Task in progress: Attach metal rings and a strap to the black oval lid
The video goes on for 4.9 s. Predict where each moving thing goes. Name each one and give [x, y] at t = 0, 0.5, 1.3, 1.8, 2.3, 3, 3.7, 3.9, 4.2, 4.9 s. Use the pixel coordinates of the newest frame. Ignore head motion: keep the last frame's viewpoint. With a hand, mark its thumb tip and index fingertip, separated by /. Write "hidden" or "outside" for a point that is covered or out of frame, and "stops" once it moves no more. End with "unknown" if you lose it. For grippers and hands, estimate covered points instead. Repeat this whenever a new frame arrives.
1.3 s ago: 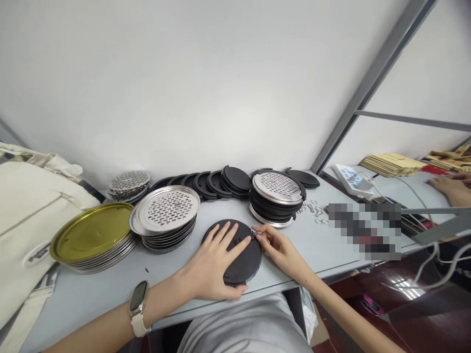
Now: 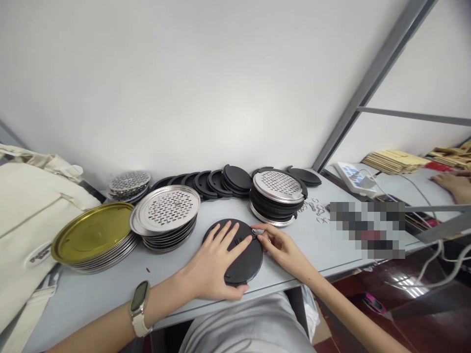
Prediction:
right hand: [259, 235]/[251, 228] [259, 235]/[253, 230] [260, 239]/[254, 232] [260, 239]/[254, 230] [260, 237]/[254, 231] [259, 240]/[259, 237] [260, 235]/[256, 230] [259, 235]/[254, 231] stops

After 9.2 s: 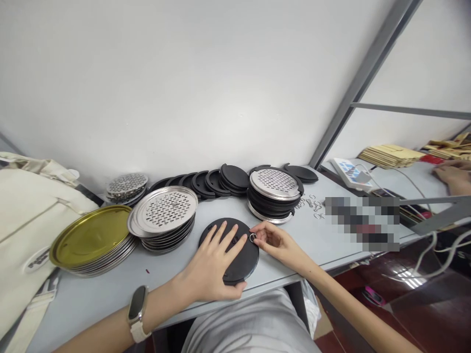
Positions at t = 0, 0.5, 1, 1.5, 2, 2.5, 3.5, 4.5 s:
small metal ring: [252, 237] [259, 235] [259, 235] [256, 231] [250, 227] stops
right hand: [255, 239]/[252, 233] [260, 233]/[257, 227] [263, 228]/[259, 231] [258, 227]/[256, 225] [251, 226]/[248, 224] [249, 225]/[247, 221] [250, 226]/[246, 230] [250, 227]/[247, 233]

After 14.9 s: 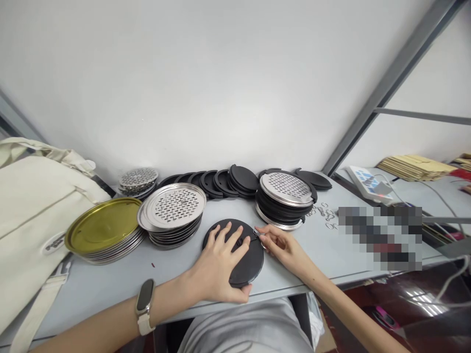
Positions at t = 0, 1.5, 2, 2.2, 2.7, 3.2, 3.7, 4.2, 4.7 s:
right hand: [260, 236]/[256, 236] [265, 233]/[267, 241] [266, 232]/[266, 236] [265, 231]/[261, 230] [259, 232]/[265, 241] [261, 231]/[266, 243] [257, 235]/[261, 245] [260, 233]/[266, 246] [260, 233]/[265, 246]

